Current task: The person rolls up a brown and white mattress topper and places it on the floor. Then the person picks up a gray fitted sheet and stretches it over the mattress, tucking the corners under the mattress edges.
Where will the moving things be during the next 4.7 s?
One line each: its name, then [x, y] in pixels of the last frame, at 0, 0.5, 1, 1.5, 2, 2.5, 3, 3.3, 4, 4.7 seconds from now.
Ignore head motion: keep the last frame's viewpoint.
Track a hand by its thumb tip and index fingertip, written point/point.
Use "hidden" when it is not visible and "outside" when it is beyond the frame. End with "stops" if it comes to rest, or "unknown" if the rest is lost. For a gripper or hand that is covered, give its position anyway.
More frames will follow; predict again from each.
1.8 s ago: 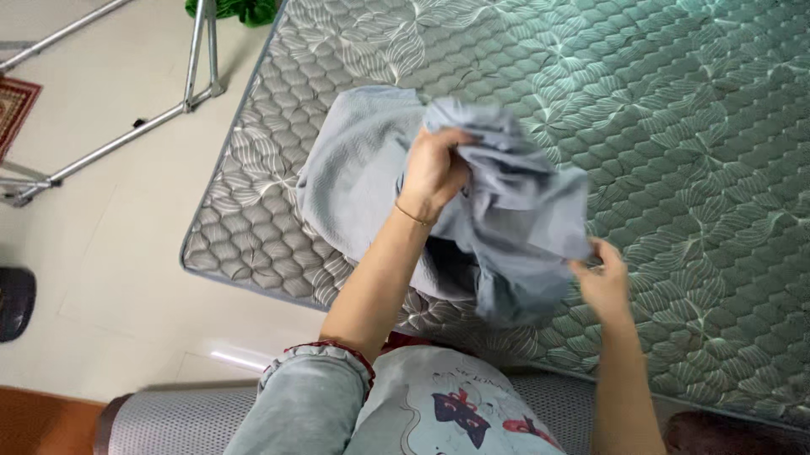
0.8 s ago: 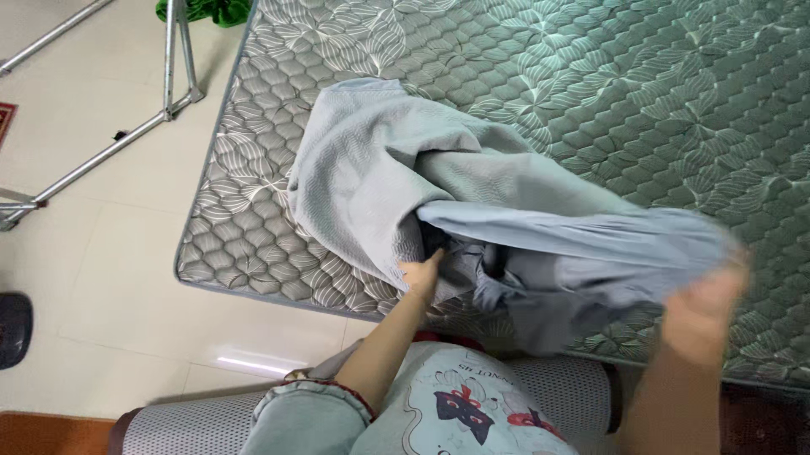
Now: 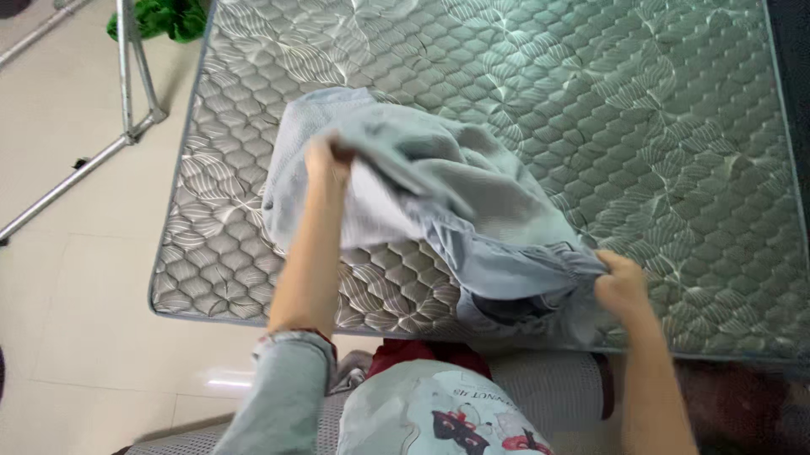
gray fitted sheet: [437, 209] [418, 165] [430, 186] [405, 179] [400, 178] [460, 202] [415, 195] [408, 190] [394, 192] [379, 191]
left hand: [337, 129]/[334, 126] [381, 122]/[362, 116] [450, 195]/[450, 202] [515, 311]/[519, 305] [457, 294]/[455, 286] [396, 229]/[399, 227] [202, 105]/[200, 105] [354, 171]/[344, 175] [393, 215]/[363, 179] [325, 232]/[352, 224]
right hand: [609, 281]/[589, 256] [605, 260]/[599, 253] [586, 326]/[576, 325] [496, 250]/[515, 212] [494, 247]/[492, 244] [717, 270]/[714, 282] [613, 233]/[613, 217] [522, 254]/[565, 226] [393, 254]/[388, 240] [412, 234]/[388, 224]

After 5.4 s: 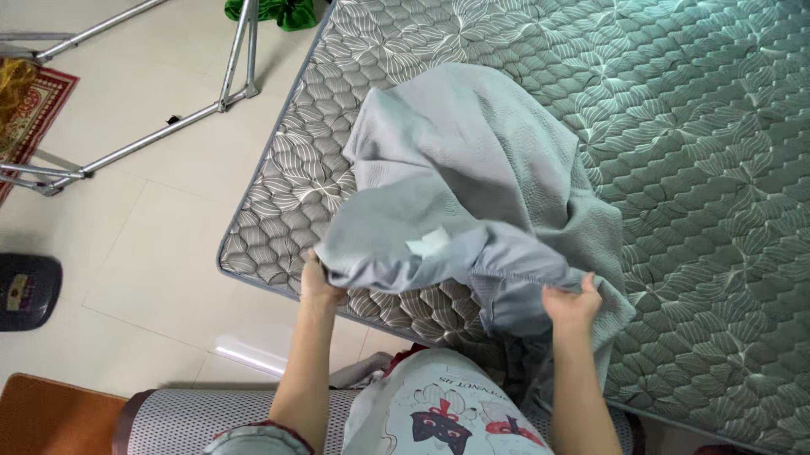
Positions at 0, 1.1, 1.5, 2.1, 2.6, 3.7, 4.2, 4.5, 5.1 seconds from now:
gray fitted sheet: [487, 209] [492, 214] [471, 205] [326, 167] [362, 166] [346, 217] [311, 201] [319, 200] [301, 196]
left hand: [311, 249]/[336, 237] [339, 273]/[370, 270] [342, 321]/[349, 326] [98, 159]/[145, 141] [197, 237]/[195, 224] [219, 271]/[229, 271] [201, 239]/[218, 238] [188, 226]/[204, 219] [200, 231]/[224, 231]
right hand: [591, 271]/[568, 259] [574, 280]/[550, 280] [486, 261]/[472, 262] [410, 187]/[393, 176] [382, 211]/[364, 212] [336, 302]/[332, 302] [289, 250]/[282, 239] [322, 264]/[318, 259] [226, 261]/[228, 242]

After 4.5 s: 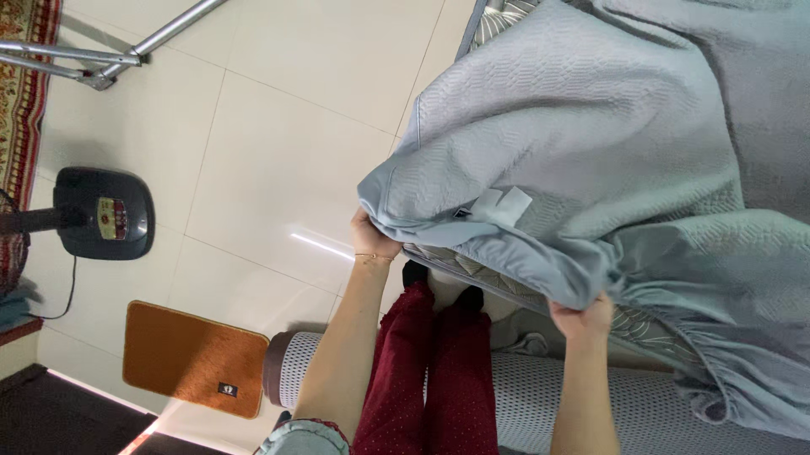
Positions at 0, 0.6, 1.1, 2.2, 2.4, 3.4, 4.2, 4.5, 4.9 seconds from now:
gray fitted sheet: [626, 177] [590, 166] [583, 172] [549, 170] [553, 180] [540, 176] [563, 160] [558, 170] [542, 187]
left hand: [375, 199]/[394, 184] [382, 200]/[415, 198] [353, 145]/[396, 148] [395, 229]/[397, 224] [397, 227]/[400, 224] [403, 235]/[408, 233] [444, 184]/[456, 177] [428, 162]/[442, 162] [423, 175]/[437, 177]
right hand: [593, 276]/[576, 261] [438, 259]/[437, 228] [466, 337]/[471, 341] [457, 303]/[457, 288] [460, 316]/[464, 295] [470, 281]/[460, 271] [518, 307]/[493, 289] [503, 295]/[480, 277] [482, 288]/[461, 273]

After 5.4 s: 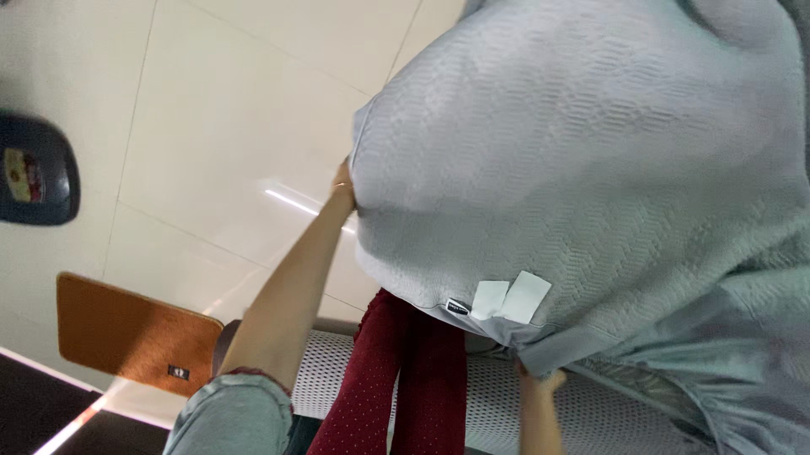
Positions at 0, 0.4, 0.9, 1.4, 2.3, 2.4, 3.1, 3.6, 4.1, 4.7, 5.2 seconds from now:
gray fitted sheet: [607, 190] [602, 188] [614, 186] [715, 220] [659, 160] [683, 174] outside outside outside outside outside
left hand: [384, 154]/[389, 160] [353, 192]/[340, 183] [357, 246]/[336, 245] [458, 356]/[449, 329] outside outside/[634, 452] outside outside outside outside unknown
right hand: [553, 341]/[544, 326] [521, 347]/[523, 341] [504, 342]/[497, 335] [589, 401]/[575, 378] outside/[700, 441] outside outside outside outside outside outside

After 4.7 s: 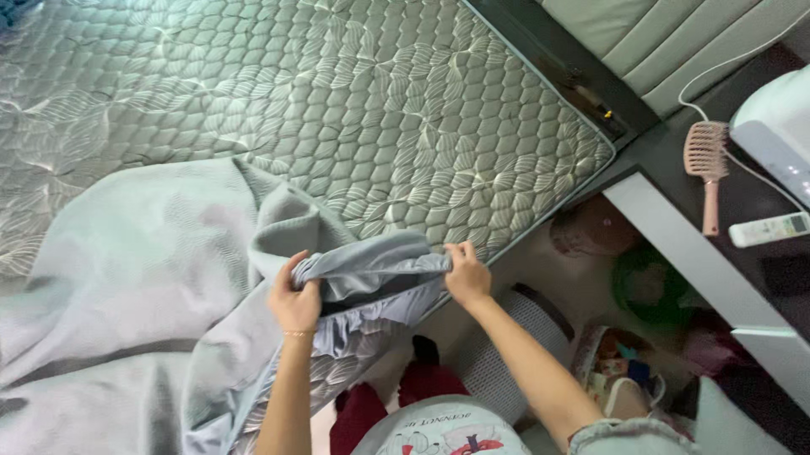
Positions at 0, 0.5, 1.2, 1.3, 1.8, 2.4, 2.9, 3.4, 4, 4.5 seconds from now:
gray fitted sheet: [202, 303] [200, 292] [247, 267] [274, 258] [365, 199] [354, 245] [365, 221] stops
brown hair claw clip: [576, 80] [576, 80] [576, 80] [576, 80] [576, 80] [576, 80] [576, 80] [573, 84] [583, 131] [601, 135]
left hand: [315, 277]/[305, 254] [313, 177]/[294, 144] [459, 207]/[447, 215] [497, 205]/[477, 202] [571, 96]/[562, 105] [530, 156]/[524, 161] [553, 97]/[552, 80] stops
right hand: [453, 268]/[446, 249] [444, 82]/[423, 91] [492, 150]/[487, 142] [499, 145]/[493, 139] [559, 75]/[556, 69] [528, 160]/[522, 159] [567, 85]/[568, 85] [572, 81]/[581, 76] [591, 102]/[589, 110] [609, 116]/[617, 121]

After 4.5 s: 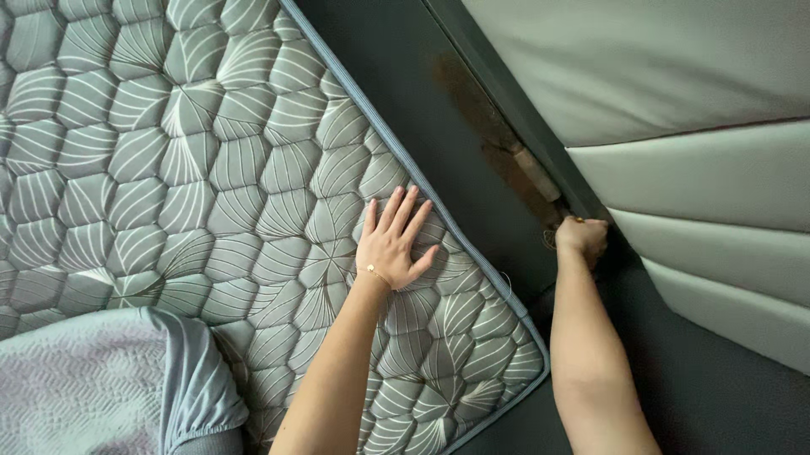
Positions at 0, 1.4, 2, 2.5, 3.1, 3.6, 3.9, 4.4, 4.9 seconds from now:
gray fitted sheet: [114, 385] [114, 385] [114, 385] [114, 385] [114, 385] [114, 385] [114, 385] outside outside
brown hair claw clip: [551, 235] outside outside outside outside hidden hidden hidden hidden
left hand: [435, 249]/[428, 199] outside outside outside outside outside outside outside outside

